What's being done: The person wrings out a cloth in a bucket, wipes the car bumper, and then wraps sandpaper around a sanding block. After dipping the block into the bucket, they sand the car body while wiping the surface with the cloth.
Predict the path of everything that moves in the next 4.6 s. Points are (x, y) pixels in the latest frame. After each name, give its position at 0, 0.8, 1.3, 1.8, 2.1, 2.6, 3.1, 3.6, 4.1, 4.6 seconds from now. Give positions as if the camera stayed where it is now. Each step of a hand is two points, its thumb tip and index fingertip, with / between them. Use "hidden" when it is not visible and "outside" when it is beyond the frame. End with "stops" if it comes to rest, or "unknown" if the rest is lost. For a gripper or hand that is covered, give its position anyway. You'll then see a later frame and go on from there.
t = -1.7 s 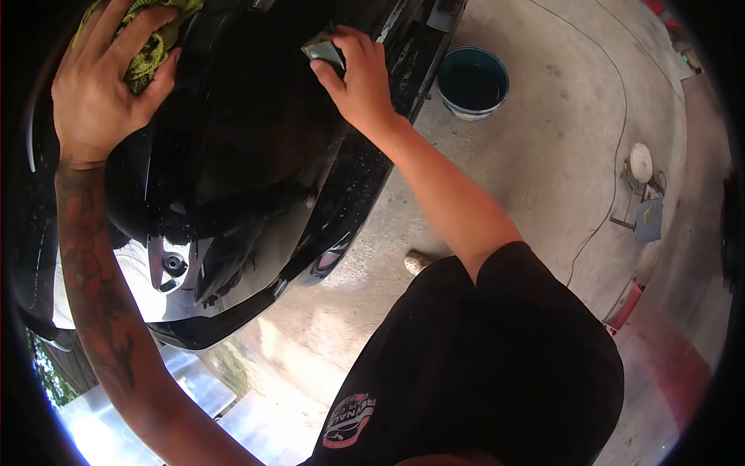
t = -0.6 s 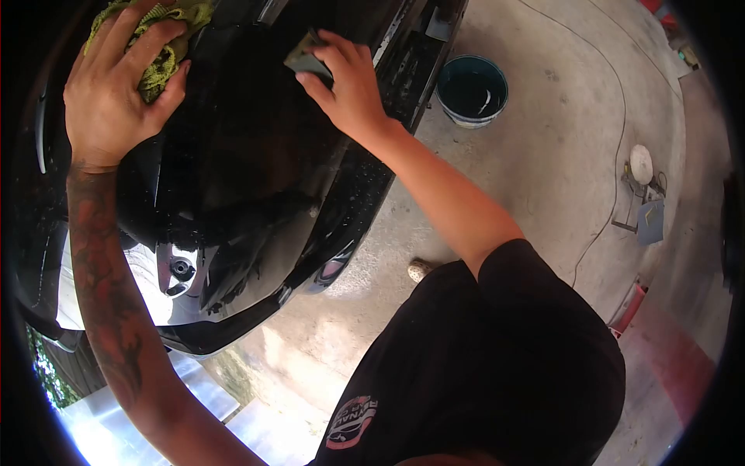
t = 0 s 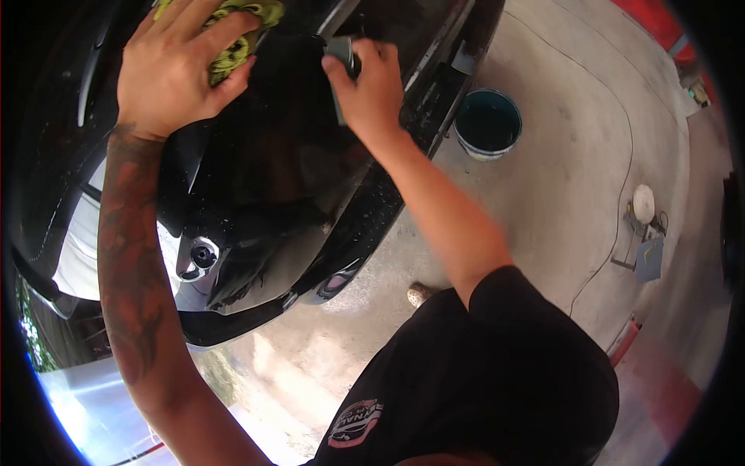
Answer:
yellow-green cloth: (226, 33) (225, 37) (208, 32) (221, 25) stops
sanding block wrapped in gray sandpaper: (342, 72) (304, 131) (311, 148) (318, 125) (323, 141) (337, 143) (348, 129) (361, 120) (377, 111) (378, 122)
right hand: (324, 69)/(343, 54) (288, 130)/(309, 108) (295, 142)/(313, 121) (306, 120)/(325, 100) (314, 132)/(330, 113) (326, 141)/(341, 122) (338, 131)/(355, 115) (352, 124)/(369, 109) (366, 115)/(385, 105) (371, 124)/(386, 111)

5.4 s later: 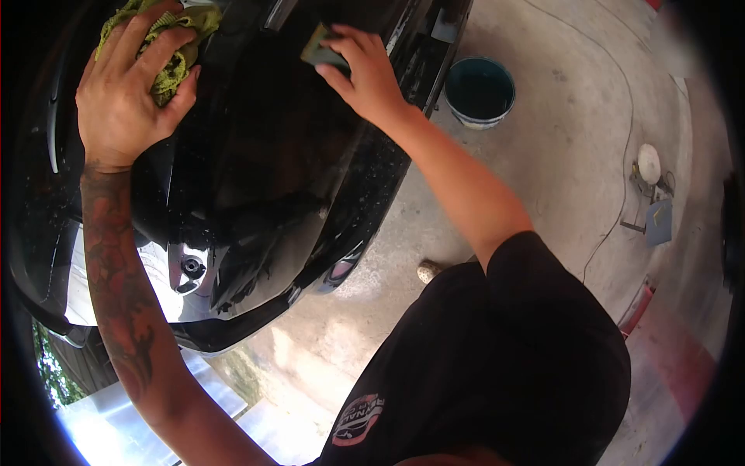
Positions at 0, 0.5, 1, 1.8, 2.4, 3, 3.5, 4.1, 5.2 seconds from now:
sanding block wrapped in gray sandpaper: (327, 54) (326, 64) (303, 47) (309, 48) (323, 86) (320, 48) (307, 42) (341, 133) (356, 97)
right hand: (321, 73)/(328, 48) (316, 78)/(320, 53) (297, 67)/(307, 44) (293, 47)/(317, 32) (316, 89)/(332, 70) (311, 65)/(322, 41) (305, 62)/(313, 36) (336, 138)/(351, 120) (344, 93)/(365, 81)

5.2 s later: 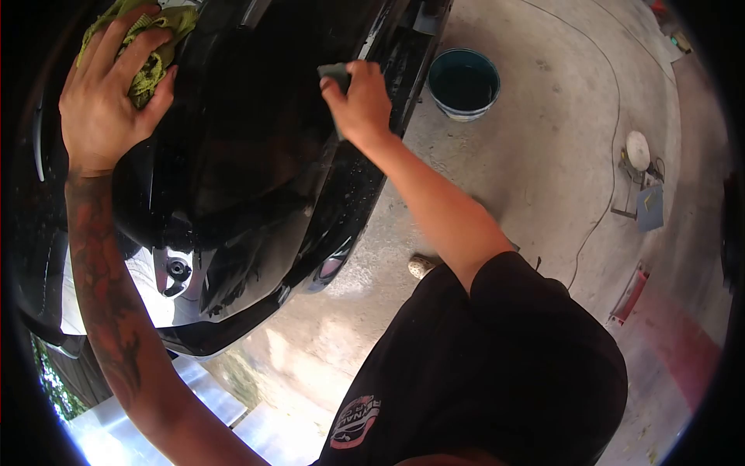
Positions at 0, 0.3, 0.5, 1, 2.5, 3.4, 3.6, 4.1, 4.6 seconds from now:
yellow-green cloth: (140, 49) (139, 50) (143, 52) (143, 68) (143, 68) (141, 71) (141, 72) (145, 66) (142, 73)
sanding block wrapped in gray sandpaper: (336, 91) (313, 144) (332, 112) (312, 112) (248, 98) (305, 123) (263, 107) stops
right hand: (324, 87)/(345, 74) (305, 137)/(324, 118) (323, 125)/(330, 102) (308, 132)/(303, 113) (242, 120)/(249, 94) (295, 136)/(299, 113) (263, 132)/(263, 106) stops

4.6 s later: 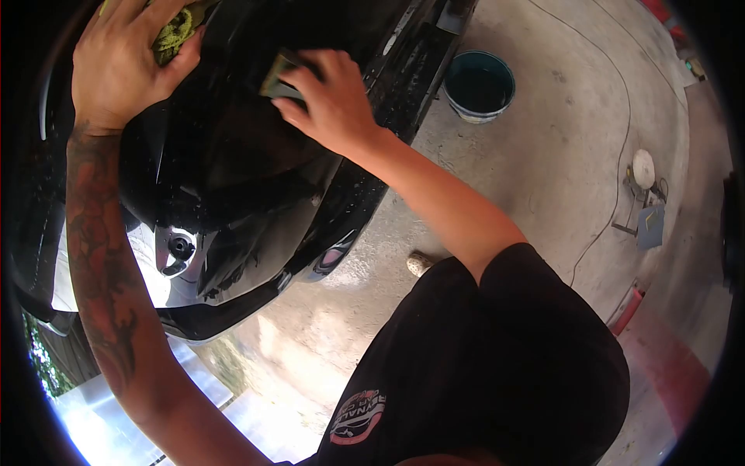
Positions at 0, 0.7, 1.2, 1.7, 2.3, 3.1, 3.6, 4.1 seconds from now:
yellow-green cloth: (171, 26) (171, 19) (171, 14) stops
sanding block wrapped in gray sandpaper: (286, 79) (273, 87) (306, 95) (311, 25) (314, 35) (336, 17) (342, 70) (352, 52)
left hand: (193, 29)/outside (194, 29)/outside (181, 23)/outside stops
right hand: (284, 104)/(289, 77) (262, 97)/(281, 72) (295, 103)/(312, 82) (302, 33)/(322, 13) (299, 50)/(323, 28) (326, 24)/(344, 6) (331, 77)/(352, 61) (339, 59)/(359, 49)

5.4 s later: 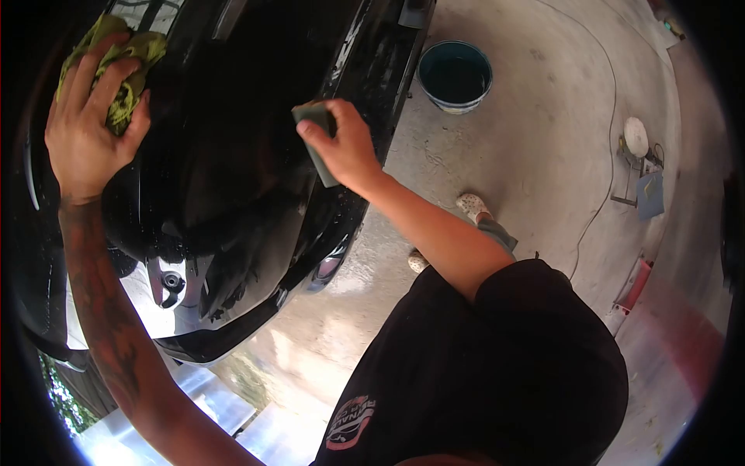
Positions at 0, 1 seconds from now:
yellow-green cloth: (114, 72) outside
sanding block wrapped in gray sandpaper: (317, 135) (331, 58)
left hand: (126, 87)/(128, 60) outside
right hand: (302, 127)/(320, 112) (320, 58)/(345, 44)

